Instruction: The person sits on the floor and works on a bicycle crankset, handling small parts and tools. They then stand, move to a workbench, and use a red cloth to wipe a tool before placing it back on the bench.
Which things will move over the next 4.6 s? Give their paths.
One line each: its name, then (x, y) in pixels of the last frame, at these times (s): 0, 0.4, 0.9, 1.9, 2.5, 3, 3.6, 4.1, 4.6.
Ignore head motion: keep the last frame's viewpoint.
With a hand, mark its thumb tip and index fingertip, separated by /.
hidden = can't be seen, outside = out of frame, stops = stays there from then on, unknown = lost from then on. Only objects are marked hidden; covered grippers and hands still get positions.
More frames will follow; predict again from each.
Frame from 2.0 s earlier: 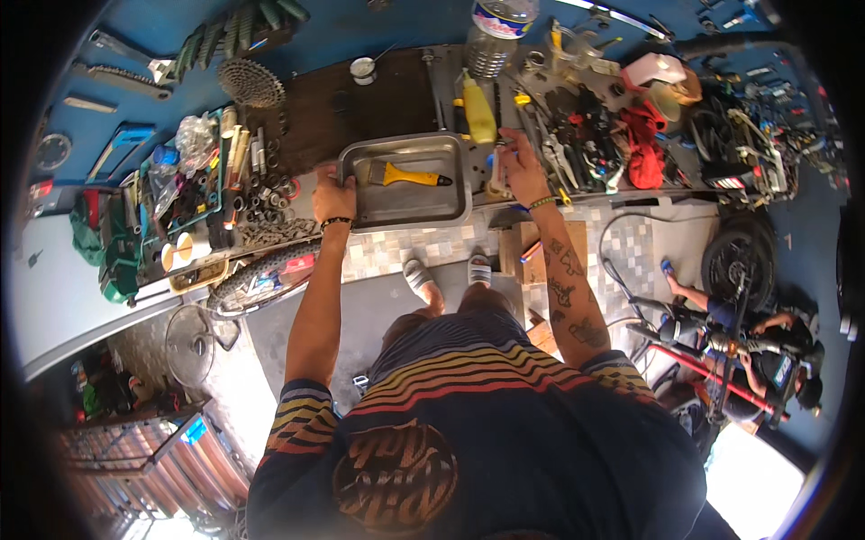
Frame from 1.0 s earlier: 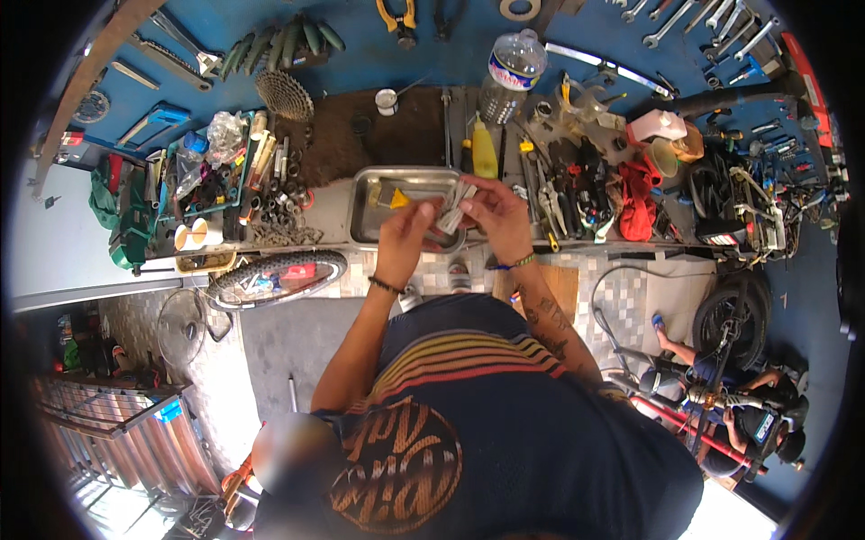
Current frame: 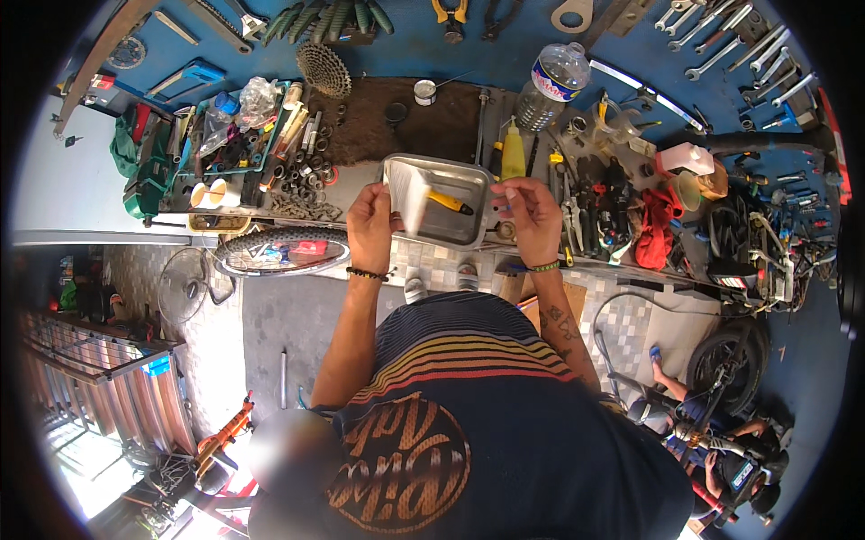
folded white instruction sheet: (408, 196) (423, 200) (415, 199) (446, 203) (435, 205) (451, 217) (500, 219) (510, 236) (538, 273)
small jar of white grease: (424, 92) (424, 92) (424, 92) (424, 92) (424, 92) (424, 92) (424, 92) (451, 106) (482, 123)
round black jar lid: (395, 112) (395, 112) (395, 112) (395, 112) (395, 112) (395, 112) hidden hidden (476, 116)
left hand: (383, 190)/(397, 191) (413, 205)/(411, 186) (357, 209)/(366, 196) (363, 222)/(404, 196) (362, 193)/(360, 184) (394, 185)/(390, 179) (409, 116)/(399, 95) (438, 101)/(443, 81) (477, 132)/(490, 113)
right hand: (505, 191)/(505, 183) (441, 221)/(452, 188) (486, 192)/(486, 196) (515, 179)/(515, 164) (520, 228)/(521, 194) (508, 245)/(510, 191) (526, 267)/(556, 217) (525, 292)/(570, 250) (545, 329)/(591, 298)

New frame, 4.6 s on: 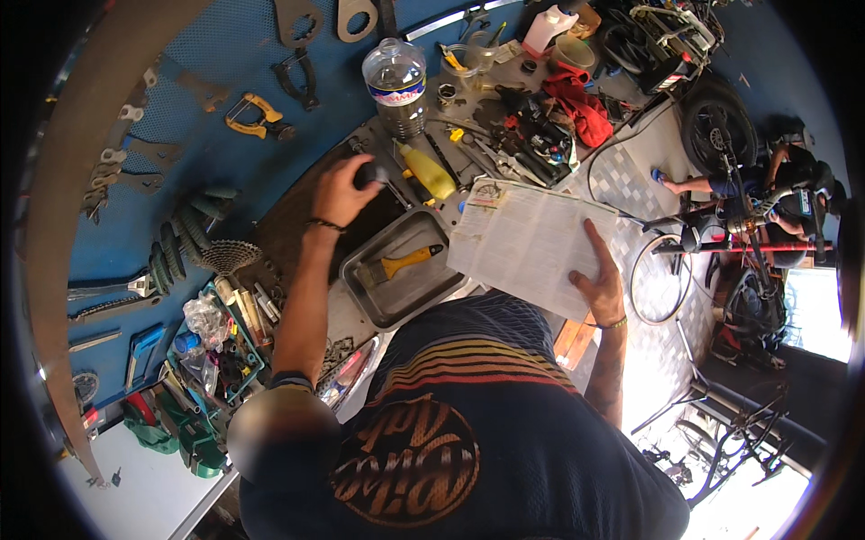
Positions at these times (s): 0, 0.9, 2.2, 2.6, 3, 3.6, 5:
folded white instruction sheet: (531, 246) (564, 229) (355, 198) (317, 214) (333, 211) (271, 263) (322, 212)
small jar of white grease: (374, 177) (449, 113) hidden hidden (443, 134) stops
round black jar lid: (364, 174) (447, 109) hidden hidden (440, 128) stops
left hand: (377, 184)/(371, 159) (439, 137)/(457, 112) (335, 258)/(323, 250) (300, 288)/(308, 287) (290, 298)/(289, 290) (277, 277)/(279, 264) (324, 232)/(287, 222)
right hand: (576, 281)/(588, 224) (617, 261)/(618, 198) (406, 178)/(352, 131) (360, 186)/(317, 151) (372, 189)/(346, 162) (323, 315)/(285, 268) (350, 225)/(334, 187)

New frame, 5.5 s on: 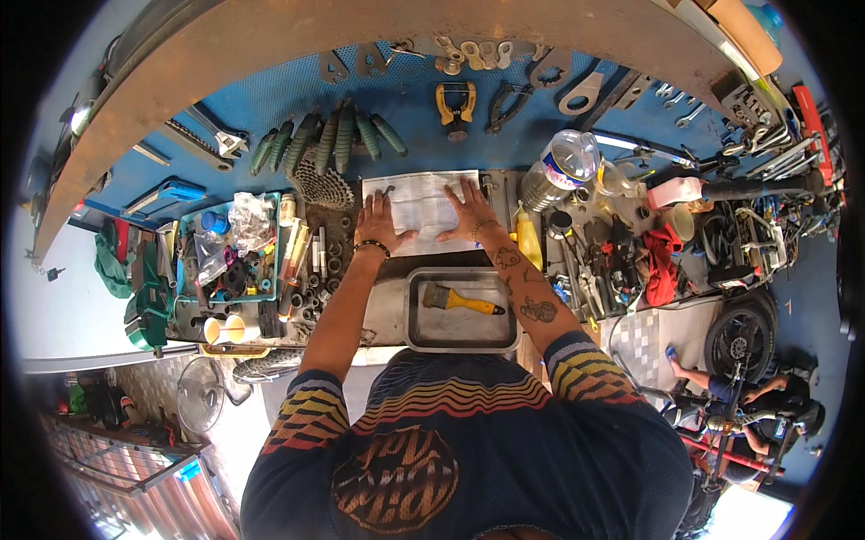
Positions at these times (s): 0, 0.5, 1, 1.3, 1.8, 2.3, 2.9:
left hand: (414, 234)/(385, 194) (413, 235)/(385, 194) (412, 231)/(382, 188) (455, 248)/(459, 241) (410, 271)/(417, 270) (413, 324)/(401, 308) (415, 357)/(404, 350)
right hand: (440, 241)/(447, 185) (446, 233)/(464, 177) (444, 233)/(461, 184) (475, 249)/(465, 243) (536, 296)/(540, 291) (486, 313)/(488, 299) (501, 352)/(499, 341)

